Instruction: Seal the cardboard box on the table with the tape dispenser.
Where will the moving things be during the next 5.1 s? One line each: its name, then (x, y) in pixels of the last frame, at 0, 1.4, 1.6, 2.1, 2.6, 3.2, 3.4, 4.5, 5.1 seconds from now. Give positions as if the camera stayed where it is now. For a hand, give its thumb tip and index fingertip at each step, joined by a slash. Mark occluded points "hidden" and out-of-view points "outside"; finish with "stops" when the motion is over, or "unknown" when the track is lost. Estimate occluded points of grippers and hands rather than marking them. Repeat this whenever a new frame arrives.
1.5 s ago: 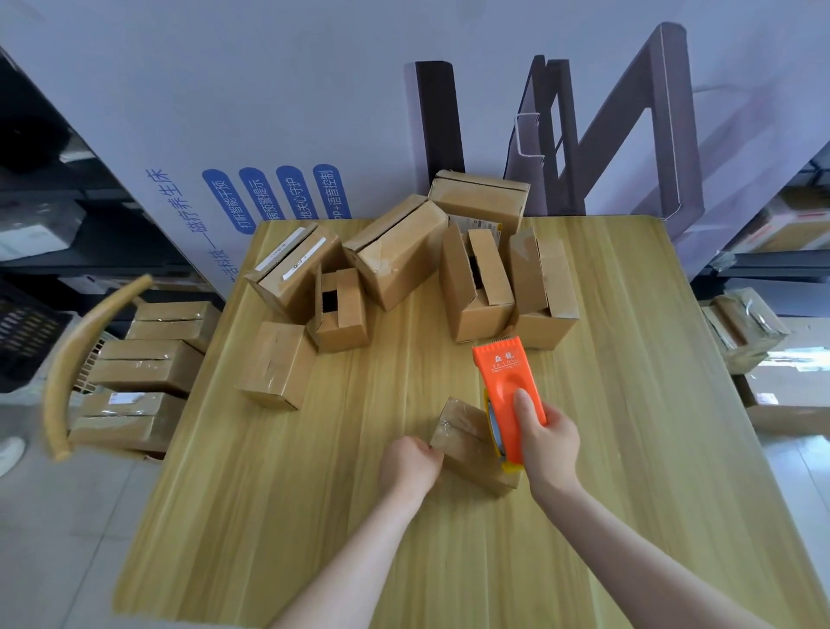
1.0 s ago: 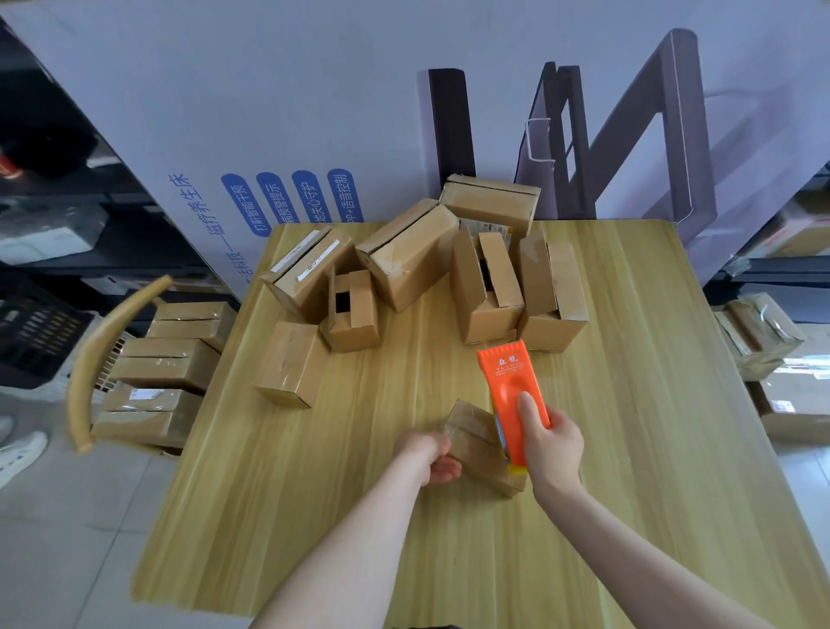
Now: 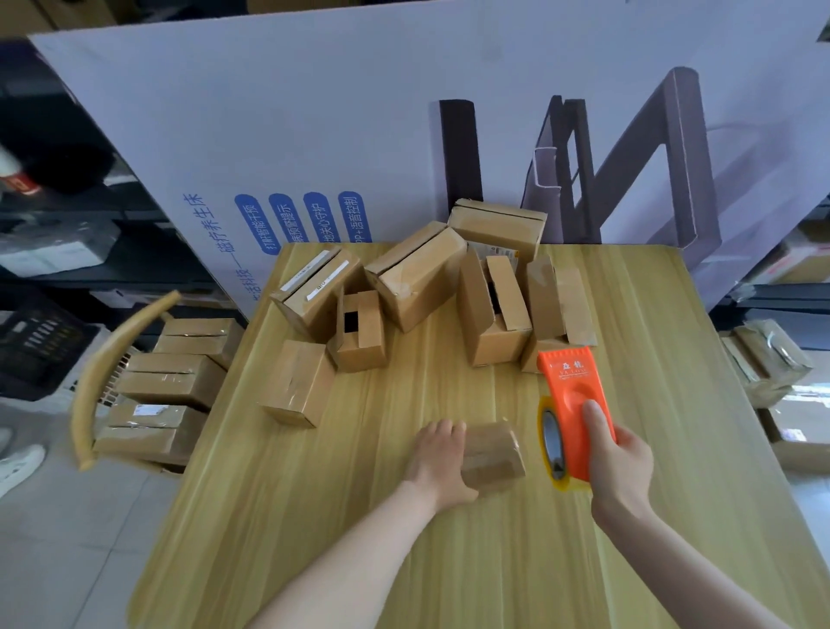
orange tape dispenser: (573, 412) (508, 389) (513, 389) (562, 425) (562, 446) (535, 424) (575, 430) (544, 422) (567, 413)
small taped cardboard box: (477, 458) (324, 413) stops
small cardboard box with gapped flaps: (359, 329) (365, 323) (404, 367) (481, 455) stops
left hand: (478, 490)/(459, 420) (380, 340)/(357, 302) (432, 378)/(401, 344) (476, 481)/(513, 436) (521, 388)/(509, 388) (460, 367)/(466, 374) (390, 360)/(391, 363) (464, 378)/(480, 380) (380, 396)/(380, 402)
right hand: (591, 401)/(578, 433) (524, 381)/(507, 403) (531, 379)/(516, 401) (578, 420)/(573, 438) (574, 442)/(578, 453) (536, 414)/(556, 433) (575, 409)/(604, 437) (545, 412)/(559, 425) (554, 393)/(570, 402)

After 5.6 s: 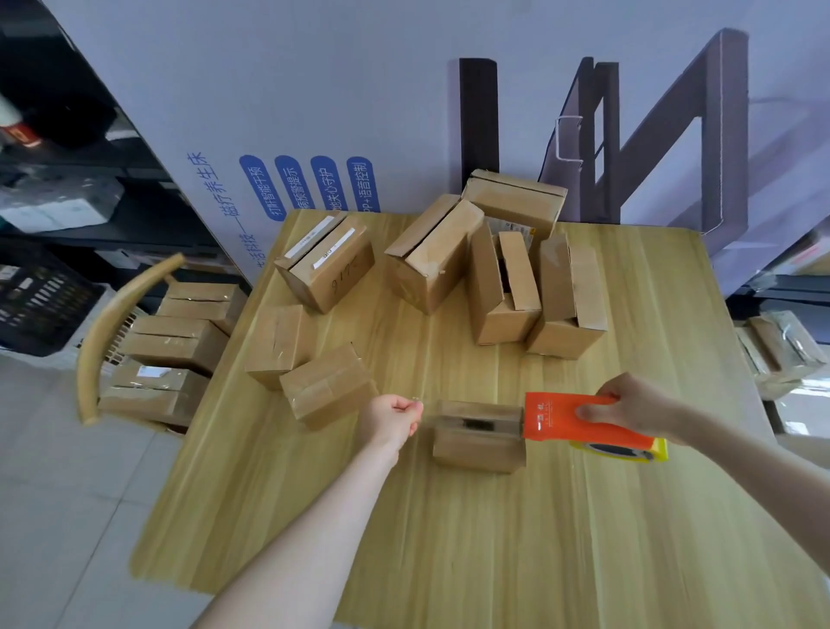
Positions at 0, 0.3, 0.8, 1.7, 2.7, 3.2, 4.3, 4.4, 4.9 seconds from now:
orange tape dispenser: (586, 423) (579, 433) (576, 433) (547, 466) (547, 453) (556, 454) (619, 434) (624, 437) (589, 425)
small cardboard box with gapped flaps: (480, 436) (480, 436) (480, 436) (460, 430) (457, 430) (470, 440) (476, 459) stops
left hand: (416, 406)/(418, 417) (426, 425)/(420, 427) (418, 416)/(402, 421) (486, 394)/(478, 409) (487, 394)/(476, 421) (472, 404)/(468, 411) (489, 431)/(454, 403) (494, 405)/(475, 388) (530, 365)/(530, 372)
right hand: (575, 407)/(595, 418) (567, 424)/(589, 432) (564, 422)/(587, 429) (552, 459)/(566, 470) (535, 417)/(554, 429) (562, 441)/(580, 473) (645, 434)/(627, 445) (649, 436)/(630, 444) (607, 426)/(604, 437)

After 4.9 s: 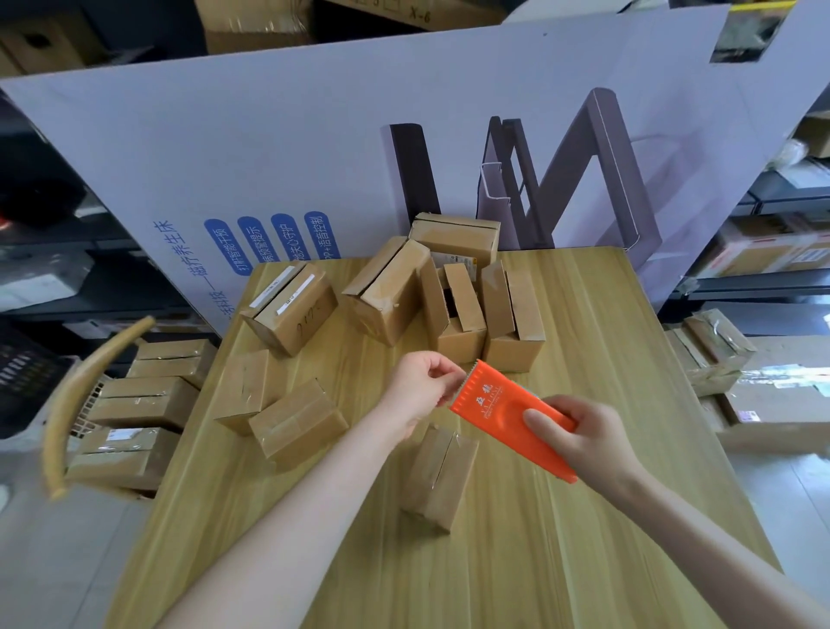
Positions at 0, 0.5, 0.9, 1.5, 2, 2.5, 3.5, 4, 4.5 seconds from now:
orange tape dispenser: (514, 418) (496, 412) (546, 451) (530, 451) (515, 457) (505, 489) (514, 460) (526, 469) (525, 463)
small cardboard box with gapped flaps: (438, 477) (438, 477) (438, 477) (438, 477) (438, 477) (420, 473) (429, 473) (450, 477) (469, 467)
left hand: (464, 374)/(464, 379) (438, 355)/(443, 365) (418, 390)/(419, 400) (422, 410)/(419, 420) (385, 412)/(392, 403) (421, 414)/(418, 435) (397, 416)/(409, 435) (460, 451)/(457, 416) (463, 436)/(447, 420)
right hand: (526, 415)/(529, 427) (502, 402)/(522, 416) (546, 437)/(565, 449) (523, 437)/(546, 453) (512, 443)/(530, 462) (509, 481)/(522, 501) (522, 450)/(537, 479) (535, 457)/(546, 486) (534, 454)/(542, 481)

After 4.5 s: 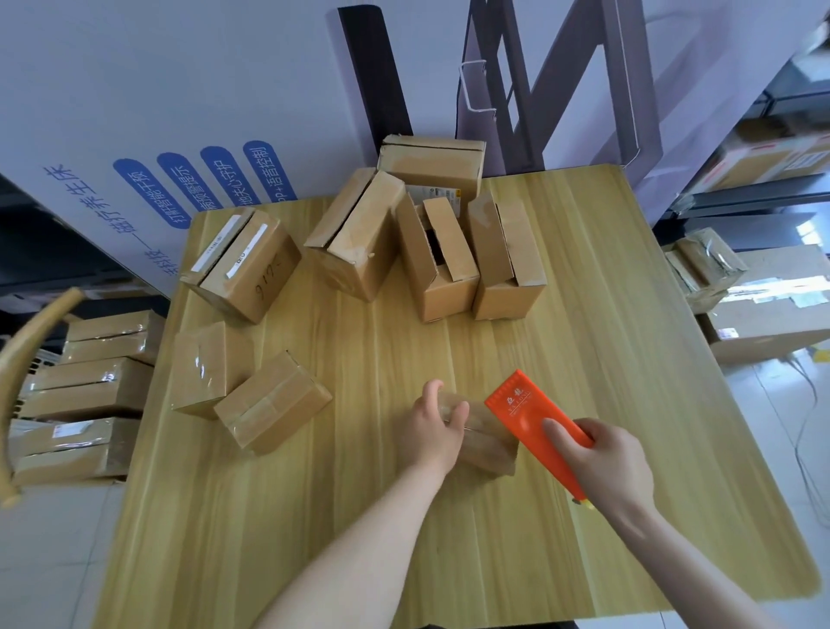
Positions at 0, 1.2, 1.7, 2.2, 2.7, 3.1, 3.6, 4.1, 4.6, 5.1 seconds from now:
orange tape dispenser: (538, 431) (489, 389) (570, 404) (538, 414) (525, 403) (517, 401) (498, 399) (488, 391) (554, 406) (524, 388)
small cardboard box with gapped flaps: (472, 433) (468, 427) (474, 430) (422, 439) stops
left hand: (463, 401)/(443, 383) (396, 466)/(417, 439) (482, 459)/(500, 392) (449, 373)/(434, 379) (460, 362)/(466, 361) (439, 351)/(456, 363) (434, 347)/(432, 348) (410, 352)/(413, 346) (363, 359)/(357, 355) (384, 377)/(380, 376)
right hand: (548, 420)/(558, 448) (497, 366)/(509, 403) (590, 390)/(582, 422) (548, 412)/(551, 426) (542, 402)/(539, 405) (536, 400)/(527, 405) (509, 394)/(522, 409) (494, 383)/(518, 398) (556, 392)/(576, 406) (515, 374)/(543, 380)

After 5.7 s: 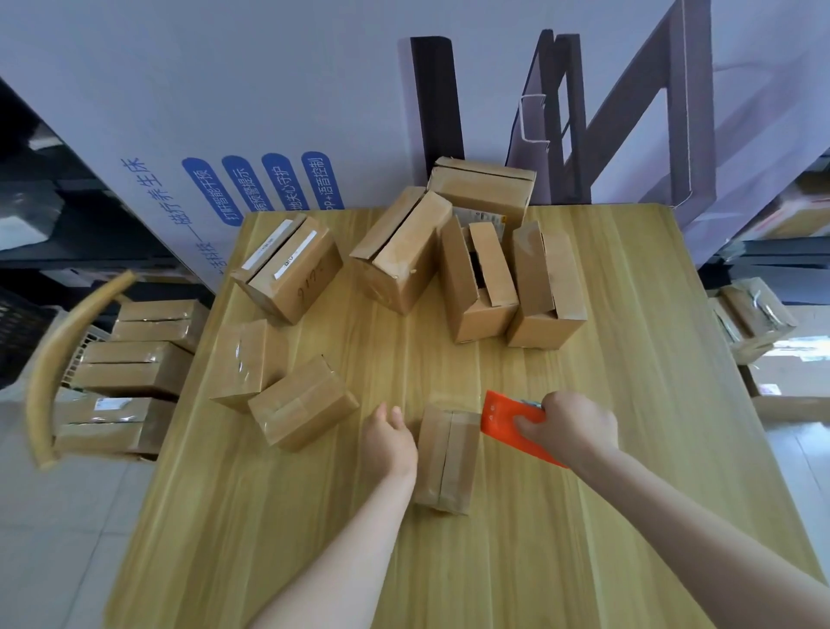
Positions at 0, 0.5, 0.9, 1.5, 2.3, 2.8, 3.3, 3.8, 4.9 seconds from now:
orange tape dispenser: (521, 427) (503, 441) (529, 397) (514, 411) (515, 413) (523, 418) (598, 409) (577, 416) hidden
small cardboard box with gapped flaps: (445, 460) (446, 460) (476, 459) (482, 469) (478, 464) (474, 469) (487, 474) (350, 479) hidden
left hand: (398, 406)/(386, 406) (432, 412)/(411, 409) (440, 440)/(443, 442) (445, 444)/(454, 406) (443, 445)/(466, 412) (430, 451)/(435, 432) (481, 442)/(490, 412) (351, 453)/(325, 443) unknown
right hand: (521, 410)/(550, 427) (501, 422)/(523, 436) (547, 383)/(541, 423) (531, 392)/(524, 428) (532, 395)/(528, 432) (541, 401)/(530, 436) (621, 392)/(607, 427) (596, 392)/(587, 430) unknown

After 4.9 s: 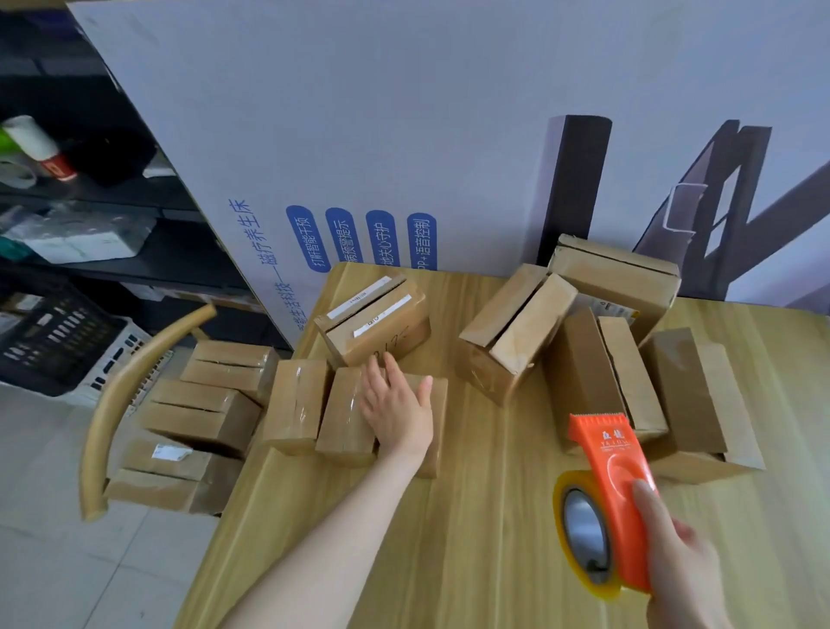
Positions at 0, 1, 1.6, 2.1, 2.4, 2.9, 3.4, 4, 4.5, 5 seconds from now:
cardboard box with white labels: (373, 320) hidden (621, 627) outside outside outside outside outside outside outside

